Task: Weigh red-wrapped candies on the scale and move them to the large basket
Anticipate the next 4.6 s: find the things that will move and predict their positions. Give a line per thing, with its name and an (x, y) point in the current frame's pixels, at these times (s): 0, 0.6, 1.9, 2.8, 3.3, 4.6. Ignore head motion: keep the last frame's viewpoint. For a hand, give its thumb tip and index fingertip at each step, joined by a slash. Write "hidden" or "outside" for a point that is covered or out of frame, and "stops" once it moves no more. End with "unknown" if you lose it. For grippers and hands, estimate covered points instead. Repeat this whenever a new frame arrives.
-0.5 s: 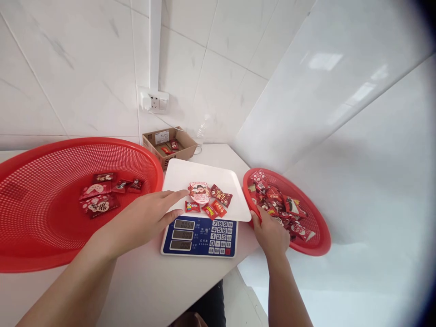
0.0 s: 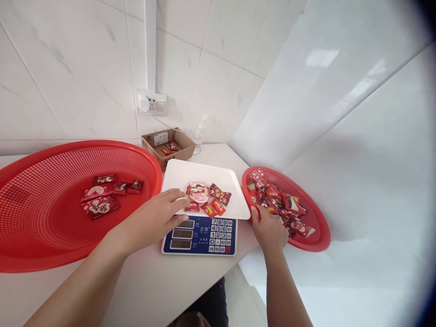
left hand: (187, 214)/(193, 205) (199, 213)/(200, 188) (176, 196)/(185, 189) (178, 197)/(186, 190) (186, 205)/(192, 186) (197, 211)/(198, 186)

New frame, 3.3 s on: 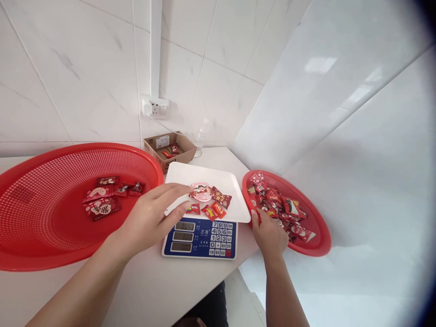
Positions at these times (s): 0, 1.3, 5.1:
left hand: (188, 207)/(194, 188) (198, 213)/(200, 188) (134, 213)/(136, 191)

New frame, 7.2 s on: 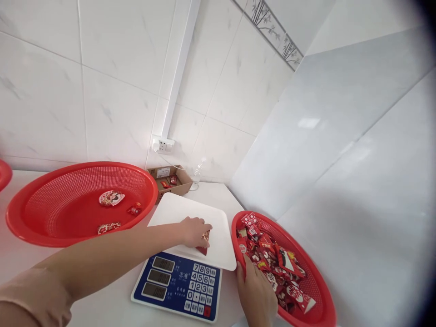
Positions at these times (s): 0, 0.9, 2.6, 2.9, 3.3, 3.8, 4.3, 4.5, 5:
long dark red candy packet: (204, 242) (105, 206) stops
dark red candy with white label: hidden hidden hidden hidden (202, 217) (193, 229) stops
small red and orange candy: hidden hidden hidden hidden (211, 216) (206, 225) (187, 238) (232, 234) hidden
left hand: (209, 246)/(209, 232) (113, 233)/(130, 224) unknown
right hand: (242, 264)/(244, 255) (243, 264)/(244, 256) (273, 238)/(271, 244) (257, 224)/(256, 221) (202, 215)/(204, 206) (200, 225)/(198, 215) (180, 238)/(175, 229) (227, 233)/(227, 230) (253, 254)/(251, 242)

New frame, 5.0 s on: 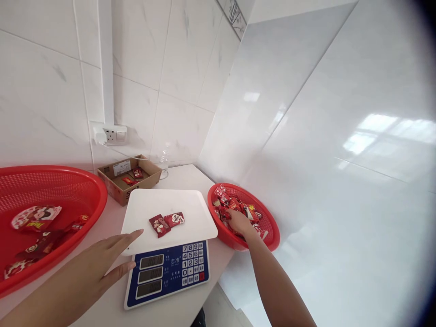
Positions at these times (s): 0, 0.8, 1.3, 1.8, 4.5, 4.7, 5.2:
bright red candy packet: hidden (205, 211) (193, 209) (185, 212) stops
small dark brown candy: hidden hidden hidden hidden (246, 205) (240, 204) (227, 215)
right hand: (228, 218)/(225, 210) (211, 206)/(211, 191) (173, 221)/(169, 213) (193, 200)/(193, 190) (237, 201)/(235, 200) (230, 201)/(230, 203) (217, 213)/(216, 205)

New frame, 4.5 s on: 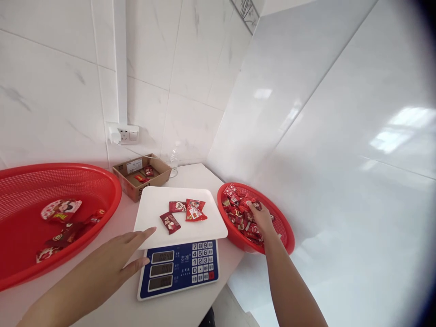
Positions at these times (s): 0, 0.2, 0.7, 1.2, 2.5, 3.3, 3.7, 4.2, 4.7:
small dark brown candy: (257, 205) (251, 204) (237, 215) (242, 222) (241, 223) (240, 223) (241, 223) (243, 223) hidden
left hand: (142, 258)/(150, 229) (142, 256)/(150, 227) (142, 252)/(150, 224) (147, 244)/(151, 219) (148, 246)/(154, 222) stops
right hand: (248, 200)/(245, 200) (240, 201)/(241, 202) (227, 212)/(226, 204) (236, 220)/(241, 216) (242, 221)/(240, 216) (239, 220)/(240, 217) (239, 222)/(238, 216) (238, 221)/(240, 216) (251, 220)/(255, 212)

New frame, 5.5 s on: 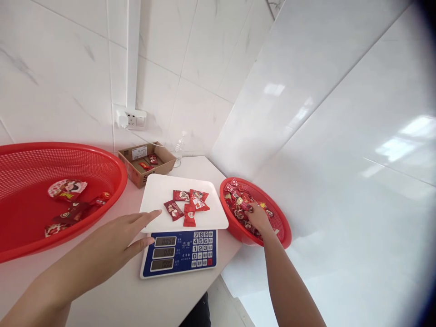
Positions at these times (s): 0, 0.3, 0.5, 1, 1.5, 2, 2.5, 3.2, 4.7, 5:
small red and white candy: hidden hidden hidden hidden hidden (208, 192) (238, 215) (240, 213) hidden hidden
left hand: (150, 238)/(158, 211) (150, 239)/(158, 212) (149, 239)/(158, 213) (150, 240)/(158, 213) (149, 241)/(159, 215) (150, 240)/(160, 216) (149, 233)/(157, 209) (151, 233)/(159, 210) (198, 218)/(201, 200) (195, 212)/(196, 197)
right hand: (248, 211)/(245, 206) (244, 211)/(244, 209) (243, 220)/(239, 216) (240, 205)/(237, 198) (230, 200)/(227, 200) (213, 193)/(210, 193) (234, 213)/(232, 209) (239, 218)/(239, 225) stops

